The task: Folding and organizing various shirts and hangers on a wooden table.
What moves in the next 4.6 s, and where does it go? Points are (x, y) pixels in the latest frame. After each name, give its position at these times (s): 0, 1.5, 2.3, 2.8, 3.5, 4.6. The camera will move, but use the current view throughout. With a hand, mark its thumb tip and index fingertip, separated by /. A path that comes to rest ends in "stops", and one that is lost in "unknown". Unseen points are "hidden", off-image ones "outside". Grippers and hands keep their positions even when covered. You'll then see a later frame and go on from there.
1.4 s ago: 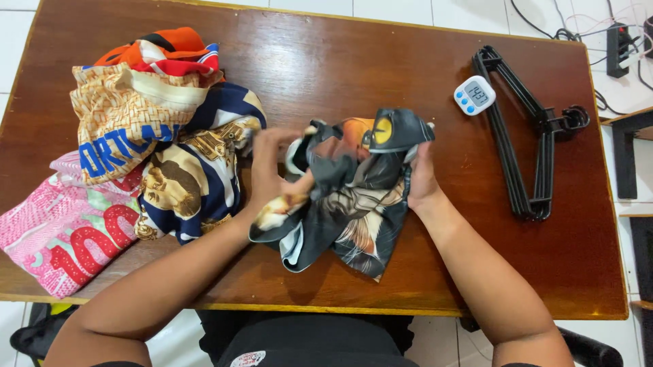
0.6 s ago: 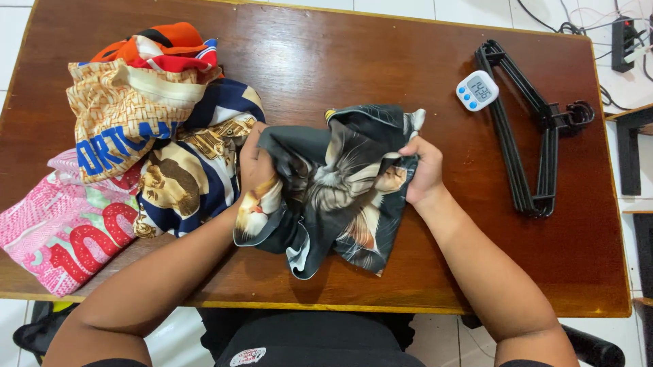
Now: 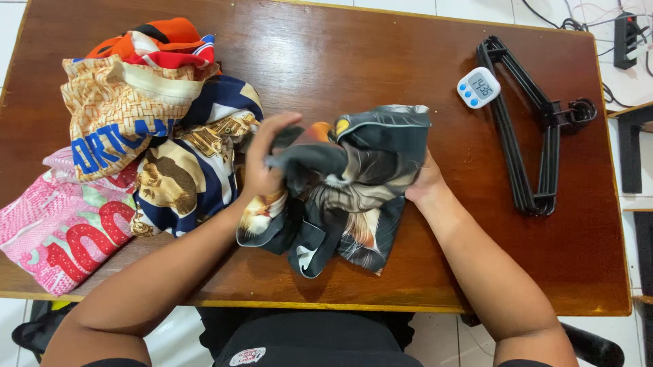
dark cat-print shirt: (337, 189) (328, 210) (325, 212) (305, 263) stops
left hand: (274, 161)/(300, 120) (283, 157)/(310, 169) (284, 141)/(276, 103) (307, 176)/(321, 152) (339, 163)/(324, 178) (341, 165)/(315, 187)
right hand: (395, 127)/(382, 125) (380, 145)/(384, 167) (383, 148)/(370, 150) (326, 220)/(320, 198) (324, 200)/(332, 195) (309, 209)/(332, 222)

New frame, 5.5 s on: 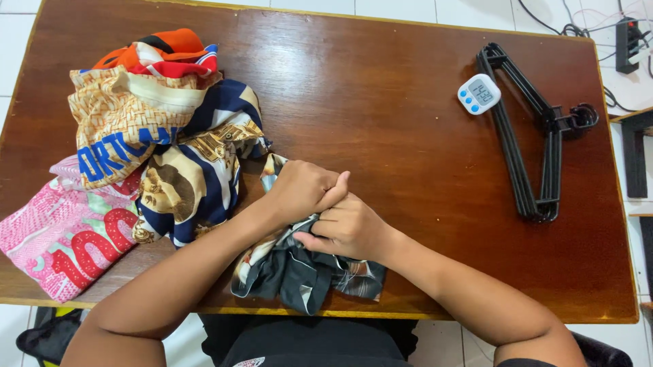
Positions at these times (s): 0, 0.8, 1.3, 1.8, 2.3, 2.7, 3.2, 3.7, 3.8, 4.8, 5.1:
dark cat-print shirt: (303, 259) (303, 259) (303, 259) (321, 246) (330, 229) (329, 216) (335, 212) (334, 212) (334, 213) (334, 198) (327, 200)
left hand: (347, 180)/(319, 197) (290, 172)/(350, 196) (340, 184)/(349, 216) (313, 179)/(309, 223) (325, 192)/(332, 160) (309, 151)/(309, 155) (300, 160)/(313, 147) (305, 164)/(316, 151) (306, 164)/(315, 153) (290, 142)/(292, 140) (290, 152)/(298, 148)
right hand: (300, 232)/(325, 235) (301, 246)/(287, 234) (302, 242)/(298, 238) (361, 205)/(343, 186) (375, 154)/(366, 147) (364, 181)/(374, 169) (387, 191)/(403, 185) (354, 182)/(361, 168) (334, 182)/(343, 166) (383, 132)/(380, 130) (332, 172)/(338, 130)

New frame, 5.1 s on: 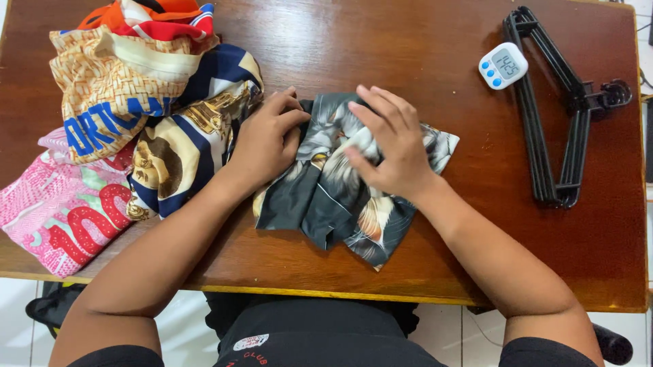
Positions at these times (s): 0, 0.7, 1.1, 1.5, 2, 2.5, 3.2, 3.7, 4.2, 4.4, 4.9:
dark cat-print shirt: (339, 175) (339, 174) (343, 171) (329, 166) (342, 174) (340, 162) (342, 156) (358, 157) (370, 157) (366, 160) (359, 157)
navy and gold patterned shirt: (190, 137) (190, 137) (190, 137) (190, 137) (190, 137) (190, 137) (190, 137) (190, 137) (190, 137) (183, 122) (137, 128)
tan Portland shirt: (117, 89) (117, 89) (117, 89) (117, 89) (117, 89) (117, 89) (117, 89) (117, 89) (117, 89) (120, 78) (78, 63)
orange and red garment: (155, 18) (155, 18) (155, 18) (155, 18) (155, 18) (155, 18) (155, 18) (155, 18) (155, 18) (162, 9) (141, 4)
left hand: (298, 126)/(307, 122) (302, 137)/(298, 86) (284, 108)/(291, 96) (237, 76)/(247, 93) (318, 156)/(339, 124) (305, 108)/(305, 122) (279, 125)/(286, 101) (308, 139)/(313, 85) (307, 135)/(323, 108) (280, 124)/(299, 88) (209, 67)/(212, 81)
right hand: (342, 148)/(350, 102) (370, 154)/(359, 150) (415, 114)/(408, 118) (366, 131)/(366, 128) (370, 120)/(368, 113) (345, 172)/(354, 147) (383, 180)/(429, 197) (376, 162)/(388, 152) (371, 196)/(364, 181) (380, 199)/(370, 193) (391, 198)/(384, 196)

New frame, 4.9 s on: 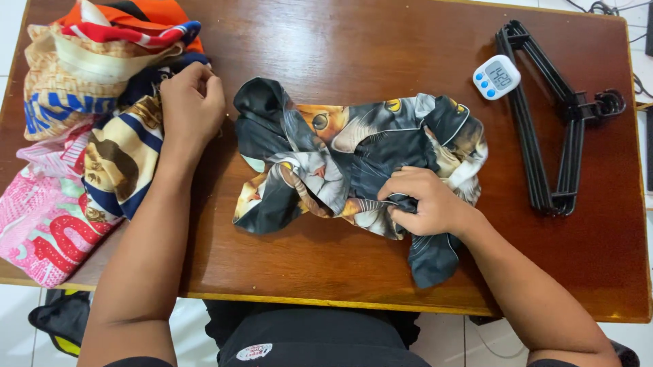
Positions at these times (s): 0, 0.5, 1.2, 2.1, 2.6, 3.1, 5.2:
dark cat-print shirt: (357, 165) (366, 170) (363, 172) (354, 178) (359, 195) (361, 197) (369, 190)
navy and gold patterned shirt: (138, 141) (152, 135) stops
orange and red garment: (141, 22) (123, 22) stops
left hand: (209, 80)/(211, 93) (328, 209)/(348, 160) (311, 207)/(319, 159) (291, 172)/(285, 178) (290, 159)/(307, 160) (309, 175)/(290, 168) (297, 146)/(296, 159)
right hand: (390, 206)/(382, 203) (407, 201)/(394, 203) (425, 179)/(412, 183) (419, 180)/(409, 190) (412, 248)/(405, 261) (423, 241)/(409, 248) outside

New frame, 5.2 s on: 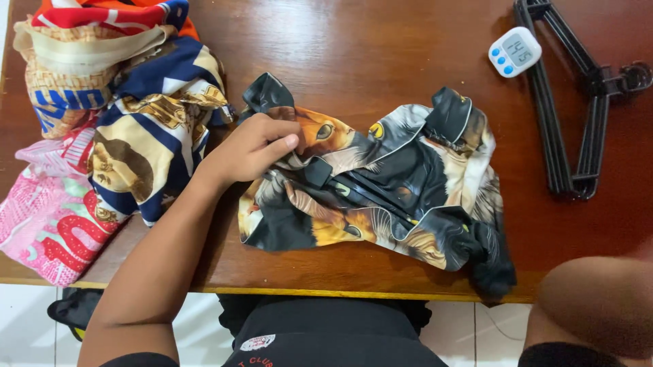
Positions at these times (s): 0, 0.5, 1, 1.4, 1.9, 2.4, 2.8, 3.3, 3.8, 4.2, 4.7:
dark cat-print shirt: (372, 181) (362, 185) (355, 168) (349, 164) (358, 161) (359, 150) (356, 147) (358, 162) (351, 172) (350, 183) (348, 171)
left hand: (299, 140)/(298, 154) (296, 146)/(278, 153) (217, 105)/(192, 93) (190, 80)/(182, 97) (231, 88)/(251, 76) (255, 103)/(254, 67) (260, 141)/(257, 97) (278, 251)/(272, 235) (238, 265)/(225, 251) (205, 283)/(214, 270) (270, 233)/(277, 212)
right hand: outside (414, 130)/(426, 103) (516, 95)/(517, 105) (472, 108)/(497, 102) (460, 102)/(468, 123) (427, 127)/(430, 104) (411, 165)/(409, 126) (448, 253)/(437, 238) (498, 263)/(504, 249) (558, 229)/(573, 224) (426, 215)/(420, 198)

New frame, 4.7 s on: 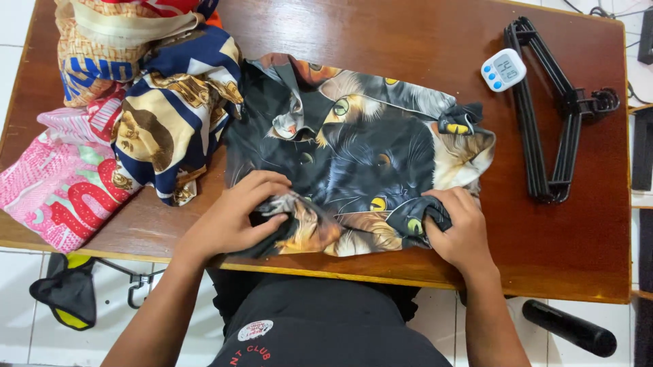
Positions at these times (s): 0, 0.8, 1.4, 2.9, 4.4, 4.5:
navy and gold patterned shirt: (177, 112) (173, 107) (176, 107) (165, 117) (156, 114) (156, 114)
tan Portland shirt: (104, 51) (104, 51) (104, 51) (112, 36) stops
left hand: (278, 216)/(287, 196) (236, 210)/(231, 161) (199, 250)/(213, 234) (281, 93)/(281, 101) (269, 81)/(255, 77) (273, 82)/(261, 84)
right hand: (427, 212)/(424, 195) (504, 253)/(488, 216) (493, 276)/(494, 231) (453, 159)/(483, 144) (511, 147)/(541, 147) (508, 147)/(528, 148)

